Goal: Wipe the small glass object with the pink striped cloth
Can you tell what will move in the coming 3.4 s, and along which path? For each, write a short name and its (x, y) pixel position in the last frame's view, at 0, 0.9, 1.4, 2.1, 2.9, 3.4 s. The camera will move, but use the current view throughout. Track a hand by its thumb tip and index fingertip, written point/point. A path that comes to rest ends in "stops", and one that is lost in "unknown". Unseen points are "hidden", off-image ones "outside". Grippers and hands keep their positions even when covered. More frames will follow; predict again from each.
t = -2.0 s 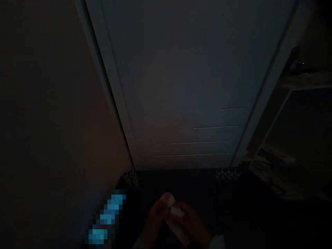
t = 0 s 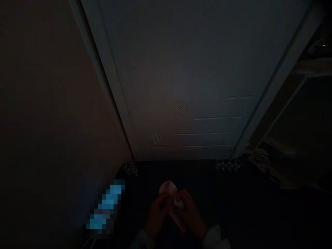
pink striped cloth: (174, 201) (174, 192) (171, 192) (176, 193) (176, 192) (175, 197)
left hand: (172, 203)/(171, 195) (168, 198)/(166, 194) (164, 195)/(164, 191) (170, 202)/(170, 196) stops
right hand: (178, 205)/(176, 203) (186, 201)/(183, 201) (184, 201)/(180, 202) (175, 208)/(174, 197) (176, 205)/(174, 200) (175, 210)/(174, 197)

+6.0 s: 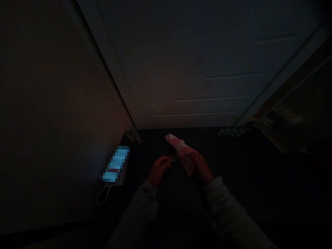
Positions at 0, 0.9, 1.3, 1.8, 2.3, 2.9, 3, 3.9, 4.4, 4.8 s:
pink striped cloth: (183, 152) (176, 150) stops
right hand: (191, 151)/(183, 147) (184, 159)/(180, 157) unknown

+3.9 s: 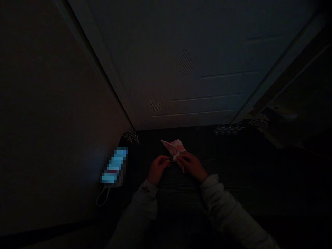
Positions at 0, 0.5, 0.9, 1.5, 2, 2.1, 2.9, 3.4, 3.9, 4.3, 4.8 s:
small glass object: (172, 160) (172, 162) (172, 161) (173, 162) (172, 161) (172, 161) (172, 161) (169, 158) (163, 154) stops
left hand: (169, 160)/(169, 159) (170, 162)/(170, 161) (170, 162)/(170, 160) (172, 164)/(172, 161) (171, 163)/(171, 161) (171, 164)/(172, 161) (170, 163)/(171, 161) (167, 160)/(167, 157) (161, 157)/(160, 154) (162, 156)/(161, 154) (164, 157)/(163, 155)
right hand: (179, 158)/(176, 158) (176, 164)/(176, 164) (176, 165)/(172, 159) (176, 165)/(175, 164) (176, 165)/(173, 164) (175, 166)/(173, 165) (175, 166)/(171, 162) (176, 165)/(174, 152) (181, 162)/(180, 152) (189, 152)/(186, 149) (190, 156)/(185, 152)

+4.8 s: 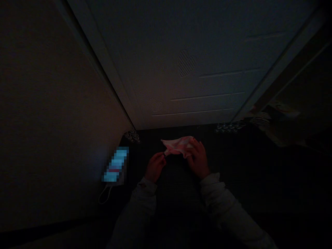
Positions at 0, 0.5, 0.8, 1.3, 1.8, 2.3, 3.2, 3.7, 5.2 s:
small glass object: (165, 154) (168, 155) (171, 158) (170, 158) (171, 159) (171, 157) stops
left hand: (164, 156)/(163, 154) (167, 158)/(167, 154) (169, 160)/(170, 157) (167, 159)/(169, 156) (169, 160)/(170, 158) (166, 158)/(169, 153) (164, 156)/(168, 154) (166, 157)/(167, 154) (168, 162)/(167, 154)
right hand: (189, 155)/(185, 151) (185, 158)/(183, 148) (181, 164)/(173, 152) (179, 161)/(175, 155) (177, 160)/(175, 161) (179, 157)/(177, 158) stops

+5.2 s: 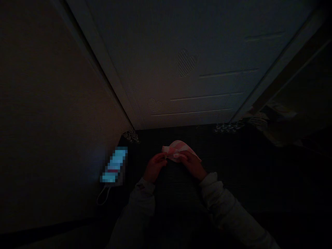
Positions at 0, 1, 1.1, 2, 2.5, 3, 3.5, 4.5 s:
left hand: (167, 162)/(166, 154) (166, 159)/(165, 153) (166, 159)/(166, 153) (165, 157)/(165, 155) (167, 159)/(167, 154) (168, 161)/(169, 155) (164, 156)/(166, 153) (167, 158)/(165, 152)
right hand: (180, 157)/(177, 155) (180, 156)/(177, 156) (180, 157)/(177, 156) (179, 158)/(177, 156) (180, 158)/(177, 155) (178, 158)/(176, 153) (177, 159)/(177, 158) (186, 155)/(182, 151)

